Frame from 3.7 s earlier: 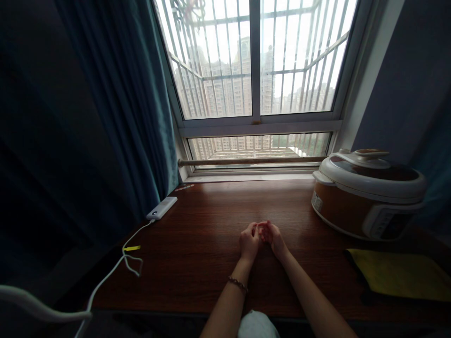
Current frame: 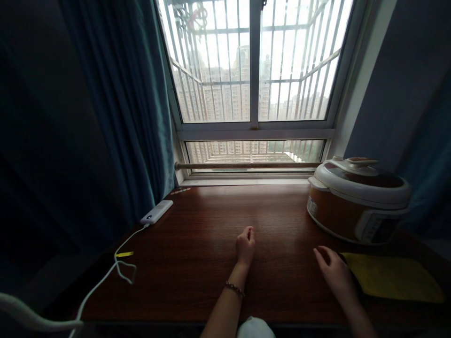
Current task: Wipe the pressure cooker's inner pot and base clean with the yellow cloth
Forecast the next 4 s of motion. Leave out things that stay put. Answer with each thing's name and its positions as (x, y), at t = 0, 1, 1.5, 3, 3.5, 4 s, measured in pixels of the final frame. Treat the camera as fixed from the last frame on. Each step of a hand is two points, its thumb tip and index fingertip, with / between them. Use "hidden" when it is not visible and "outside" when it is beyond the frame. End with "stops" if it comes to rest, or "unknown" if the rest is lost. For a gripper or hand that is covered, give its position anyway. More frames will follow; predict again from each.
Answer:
yellow cloth with black trim: (391, 277) (300, 268) (235, 274) (194, 272) (195, 267) (195, 267)
left hand: (252, 229)/(255, 230) (288, 262)/(293, 257) (218, 287)/(230, 269) (209, 278)/(207, 260) (304, 187)/(306, 188) (292, 172)/(301, 175)
right hand: (316, 251)/(317, 249) (275, 284)/(267, 291) (365, 299)/(361, 284) (373, 284)/(370, 272) (430, 177)/(411, 180) (419, 175)/(404, 177)

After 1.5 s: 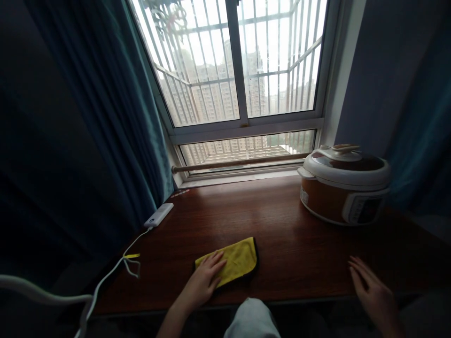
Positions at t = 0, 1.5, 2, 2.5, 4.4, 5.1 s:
yellow cloth with black trim: (228, 262) (195, 265) (195, 260) (195, 260) (195, 260) (184, 264)
white and gold pressure cooker: (344, 186) (344, 186) (344, 186) (338, 185) (188, 202) (188, 202)
left hand: (217, 276)/(228, 259) (210, 269)/(208, 254) (290, 178)/(293, 179) (280, 165)/(289, 167) (122, 190)/(134, 190) (207, 269)/(205, 254)
right hand: (350, 273)/(347, 261) (358, 259)/(357, 249) (408, 156)/(392, 161) (399, 155)/(385, 158) (232, 174)/(229, 178) (302, 217)/(298, 217)

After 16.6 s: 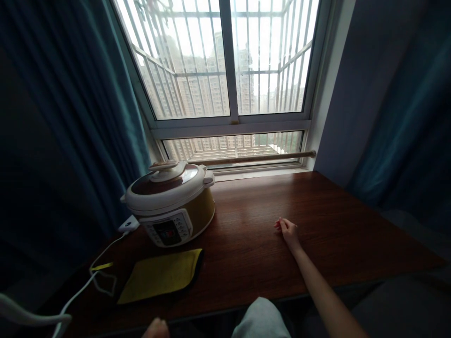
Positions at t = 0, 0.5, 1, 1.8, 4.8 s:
yellow cloth with black trim: (162, 275) (162, 276) (162, 276) (246, 254) (329, 245)
white and gold pressure cooker: (171, 205) (171, 205) (171, 205) (171, 205) (183, 211)
right hand: (280, 218)/(276, 225) (172, 287)/(173, 279) (173, 298)/(177, 277) (256, 253)/(257, 258) (224, 182)/(223, 178)

